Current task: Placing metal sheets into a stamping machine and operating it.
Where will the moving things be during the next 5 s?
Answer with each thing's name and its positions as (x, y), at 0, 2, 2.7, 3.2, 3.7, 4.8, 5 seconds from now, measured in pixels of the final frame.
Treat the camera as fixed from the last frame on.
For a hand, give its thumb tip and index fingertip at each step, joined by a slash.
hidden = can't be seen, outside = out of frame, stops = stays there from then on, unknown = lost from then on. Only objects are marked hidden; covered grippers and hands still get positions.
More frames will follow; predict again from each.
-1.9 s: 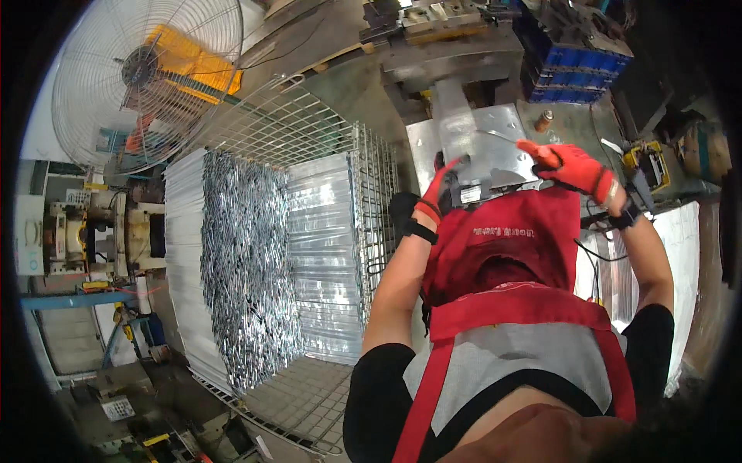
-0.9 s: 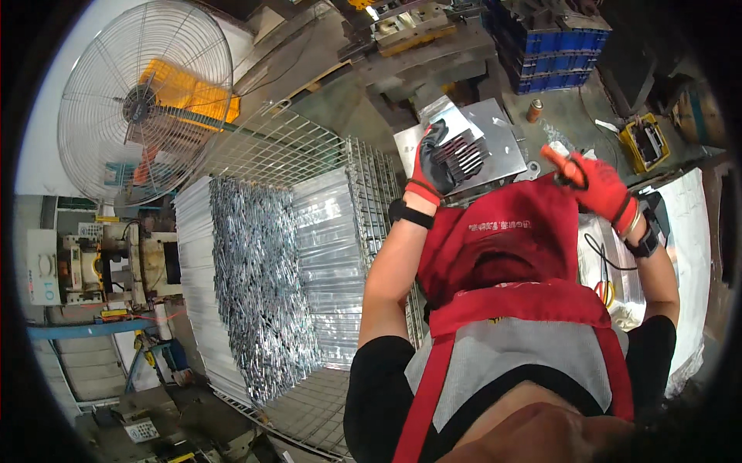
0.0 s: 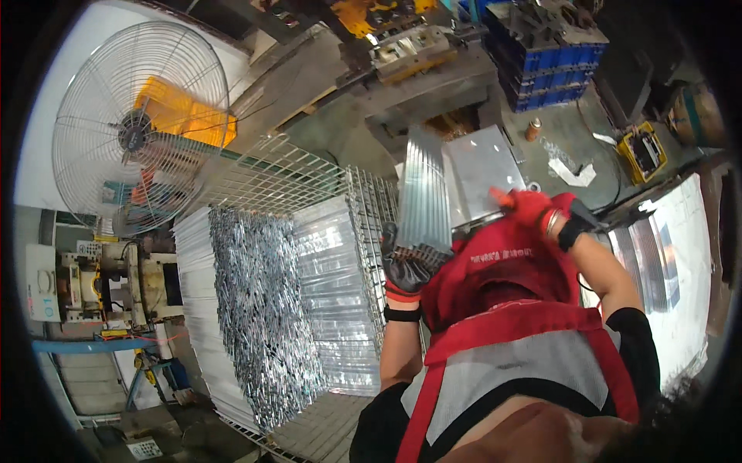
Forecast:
bundle of metal strips: (423, 194) (449, 145) (431, 139) (420, 139) (465, 167) (473, 169) (476, 177)
orange air blow gun: (503, 198) (593, 89) (564, 142) (532, 202) (588, 63) (535, 33) (535, 33)
left hand: (388, 230)/(417, 216) (427, 150)/(451, 136) (399, 139)/(435, 128) (364, 148)/(399, 140) (483, 219)/(449, 192) (495, 222)/(447, 192) (489, 218)/(444, 190)
right hand: (508, 213)/(496, 193) (586, 96)/(587, 92) (568, 157)/(564, 135) (544, 209)/(545, 198) (582, 69)/(583, 59) (661, 186)/(664, 176) (647, 283)/(643, 282)

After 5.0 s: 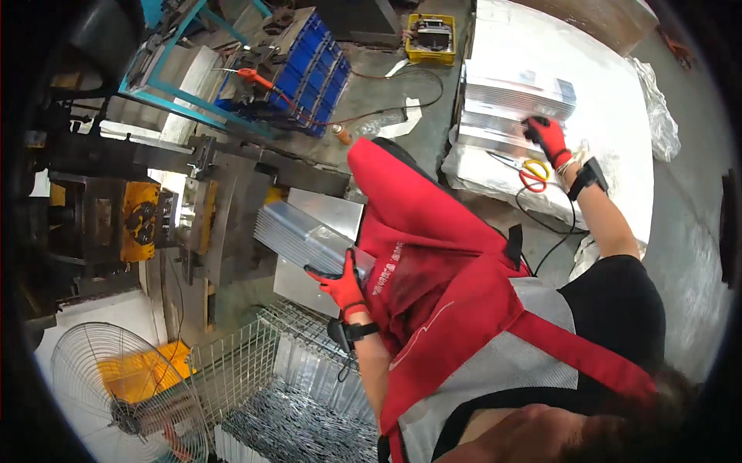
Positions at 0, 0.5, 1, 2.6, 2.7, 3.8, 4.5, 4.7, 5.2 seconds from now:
red and yellow scissors: (525, 171) (525, 171) (506, 190) (459, 210) stops
left hand: (351, 254)/(303, 273) (354, 257)/(308, 288) (354, 264)/(319, 289) (346, 254)/(299, 276) (346, 254)/(299, 276) unknown
right hand: (528, 121)/(526, 123) (516, 174)/(523, 155) (522, 185)/(518, 178) (493, 233)/(499, 237) (494, 233)/(500, 238) (453, 221)/(459, 225) (452, 218)/(457, 220) (449, 214)/(455, 216) (444, 212)/(450, 214)

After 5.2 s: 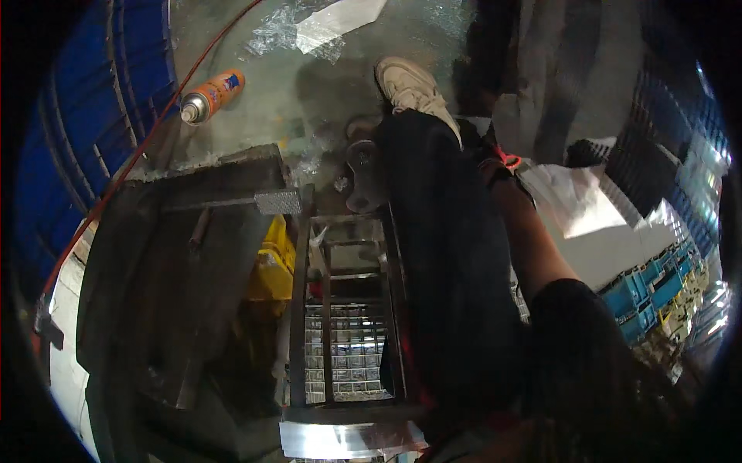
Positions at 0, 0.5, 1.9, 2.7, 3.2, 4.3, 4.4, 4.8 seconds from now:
bundle of metal strips: hidden hidden (358, 417) (358, 445) (344, 448) (343, 442) (343, 442) (362, 458)
red and yellow scissors: (506, 160) (495, 155) (611, 260) (644, 285) stops
right hand: (471, 156)/(477, 151) (510, 161)/(516, 153) (576, 259)/(578, 251) (604, 245)/(613, 209) (392, 429)/(364, 444) (403, 422)/(389, 421) (404, 420)/(390, 419) outside

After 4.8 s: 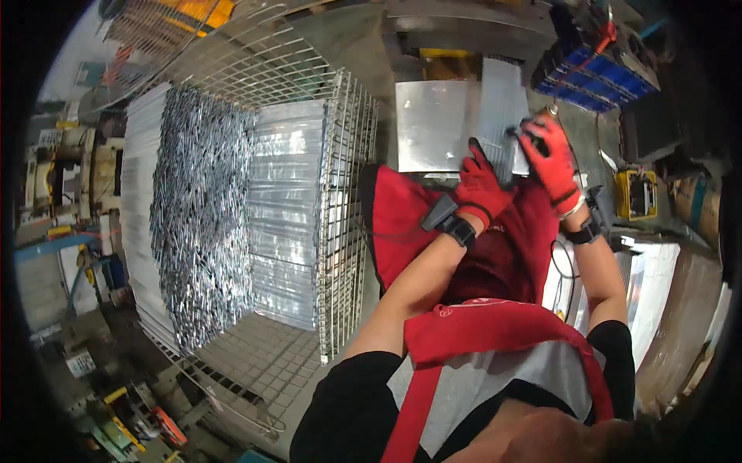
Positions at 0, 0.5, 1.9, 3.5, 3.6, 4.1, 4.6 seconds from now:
bundle of metal strips: (502, 116) (501, 121) (497, 124) (500, 115) (498, 116) (501, 127) (496, 130)
red and yellow scissors: (559, 317) (559, 317) (552, 305) (526, 197) (525, 197) (577, 242) (563, 290)
left hand: (516, 190)/(468, 144) (507, 190)/(460, 144) (509, 190)/(460, 143) (508, 197)/(468, 147) (506, 197)/(467, 147) (506, 190)/(455, 145) (490, 184)/(447, 135)
right hand: (526, 141)/(531, 126) (540, 304)/(536, 306) (548, 311)/(553, 300) (525, 210)/(515, 202) (524, 205)/(515, 202) (558, 247)/(561, 237) (552, 296)/(564, 294)

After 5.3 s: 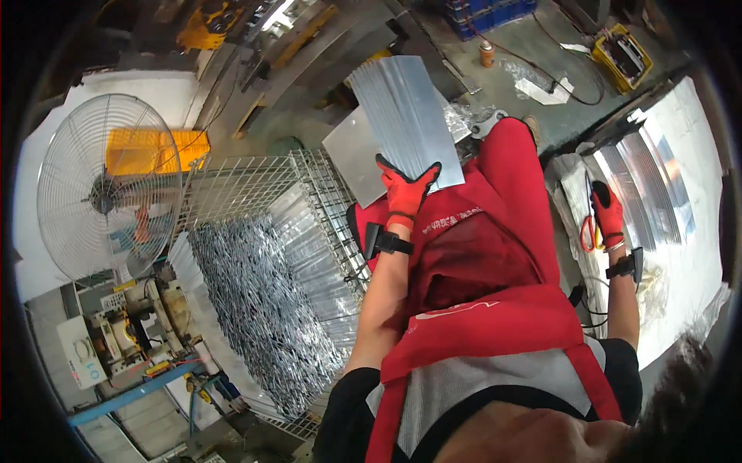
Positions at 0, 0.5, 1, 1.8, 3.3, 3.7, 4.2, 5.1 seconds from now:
bundle of metal strips: (408, 122) (398, 122) (396, 135) (376, 109) (386, 129) (380, 135) (385, 124) (357, 145)
left hand: (439, 170)/(376, 161) (424, 169)/(384, 159) (419, 194)/(422, 179) (413, 192)/(426, 182) (413, 160)/(384, 149) (408, 176)/(376, 161) (406, 173)/(374, 154) (393, 119)/(403, 113)
right hand: (594, 196)/(598, 184) (444, 175)/(441, 162) (452, 157)/(444, 145) (439, 145)/(435, 123) (436, 146)/(431, 96) (429, 165)/(428, 118) (440, 129)/(443, 108) (372, 75)/(370, 76)

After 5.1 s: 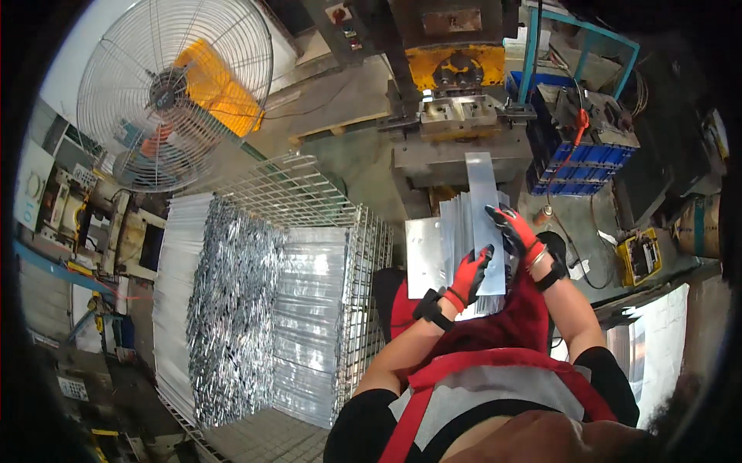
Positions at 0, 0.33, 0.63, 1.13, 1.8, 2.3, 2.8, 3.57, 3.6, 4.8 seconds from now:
single metal strip: (486, 220) (491, 180) (471, 170) (471, 172) (471, 172) (465, 223) (473, 185) (468, 172) stops
left hand: (486, 251)/(490, 248) (495, 221)/(502, 230) (475, 201)/(487, 216) (475, 205)/(482, 217) (477, 215)/(485, 214) (439, 233)/(432, 208) (468, 216)/(490, 220) (471, 202)/(488, 207) stops
right hand: (493, 210)/(487, 207) (495, 158)/(496, 159) (474, 152)/(472, 155) (473, 153)/(467, 153) (476, 153)/(473, 152) (497, 227)/(492, 204) (473, 166)/(481, 176) (477, 156)/(470, 155) stops

